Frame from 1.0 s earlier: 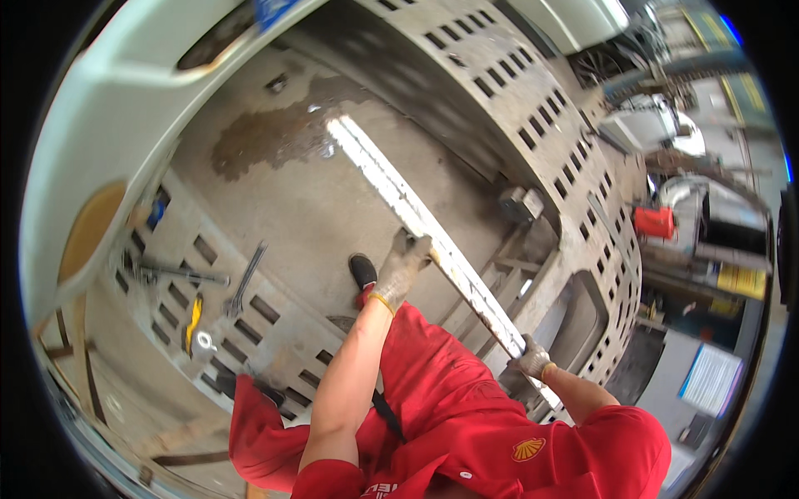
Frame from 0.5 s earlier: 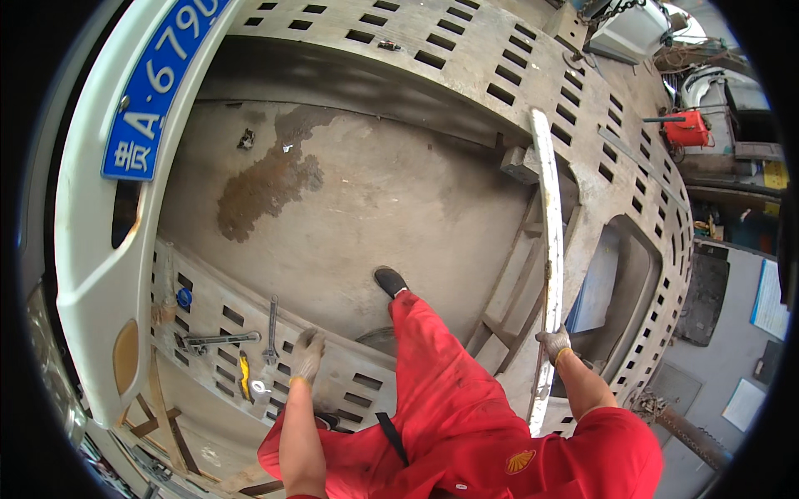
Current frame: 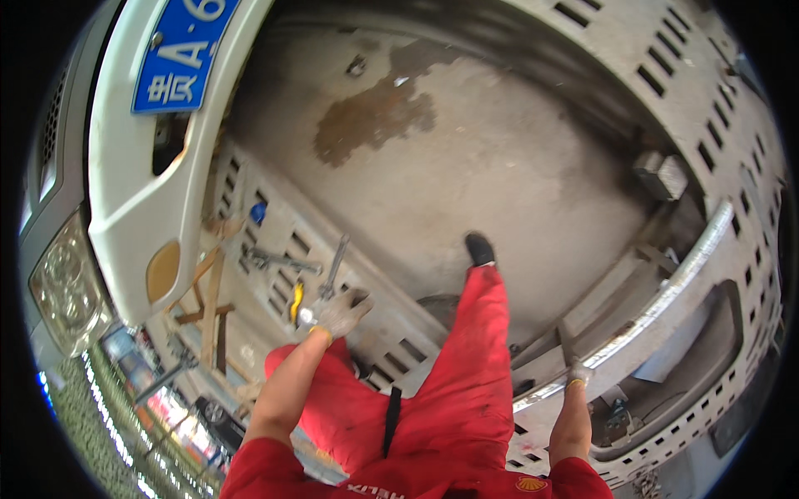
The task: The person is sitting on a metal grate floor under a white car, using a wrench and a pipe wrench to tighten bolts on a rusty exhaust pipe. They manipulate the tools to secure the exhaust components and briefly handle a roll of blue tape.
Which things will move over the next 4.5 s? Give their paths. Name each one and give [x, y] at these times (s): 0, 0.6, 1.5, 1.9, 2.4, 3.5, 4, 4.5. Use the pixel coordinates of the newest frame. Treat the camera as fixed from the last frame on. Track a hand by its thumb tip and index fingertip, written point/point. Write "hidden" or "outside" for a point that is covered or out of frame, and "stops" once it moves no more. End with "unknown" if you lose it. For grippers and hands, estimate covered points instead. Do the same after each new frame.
long white metal bar: [640, 327] [636, 345] [469, 336] stops
white thread tape roll: [307, 317] [307, 317] [307, 317] [307, 317] [307, 317] [305, 317] [277, 312] [274, 315]
blue tape cover ring: [258, 213] [258, 213] [258, 213] [258, 213] [258, 213] [258, 213] [258, 213] [268, 260]
left hand: [368, 304]/[362, 297] [289, 304]/[288, 297] [285, 313]/[279, 309] [281, 314]/[275, 312] [281, 315]/[275, 312] [319, 326]/[312, 318] [287, 313]/[281, 312] [283, 315]/[279, 314]
right hand: [570, 358]/[584, 361] [592, 351]/[619, 365] [312, 271]/[307, 252] [320, 268]/[319, 248] [319, 269]/[319, 248] [320, 264]/[318, 248] [270, 224]/[268, 205] [267, 266]/[270, 257]

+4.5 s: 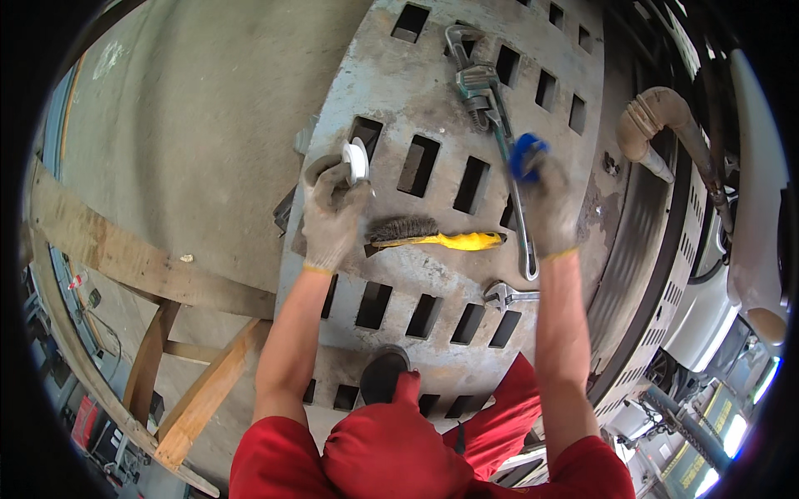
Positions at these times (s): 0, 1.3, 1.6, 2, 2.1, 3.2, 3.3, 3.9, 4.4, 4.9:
white thread tape roll: [356, 162] [415, 217] [432, 224] [438, 239] [439, 245] [429, 270] [421, 272] [418, 298] [436, 328] [373, 323]
blue tape cover ring: [527, 157] [429, 216] [439, 217] [437, 235] [439, 236] [428, 263] [420, 267] [419, 296] [437, 326] [380, 321]
silver adjustable wrench: [524, 296] [524, 296] [524, 296] [524, 296] [524, 296] [524, 296] [524, 296] [524, 296] [517, 310] [381, 289]
left hand: [367, 191]/[357, 172] [425, 245]/[417, 221] [429, 249]/[426, 210] [419, 248]/[412, 207] [421, 256]/[414, 215] [403, 274]/[403, 241] [397, 282]/[396, 248] [409, 297]/[414, 277] [451, 310]/[449, 307] [389, 281]/[392, 286]
right hand: [527, 165]/[526, 155] [451, 216]/[437, 183] [457, 219]/[436, 186] [453, 238]/[450, 201] [449, 244]/[453, 205] [418, 270]/[428, 239] [411, 276]/[421, 244] [465, 311]/[469, 285] [523, 316]/[527, 301] [466, 284]/[474, 254]

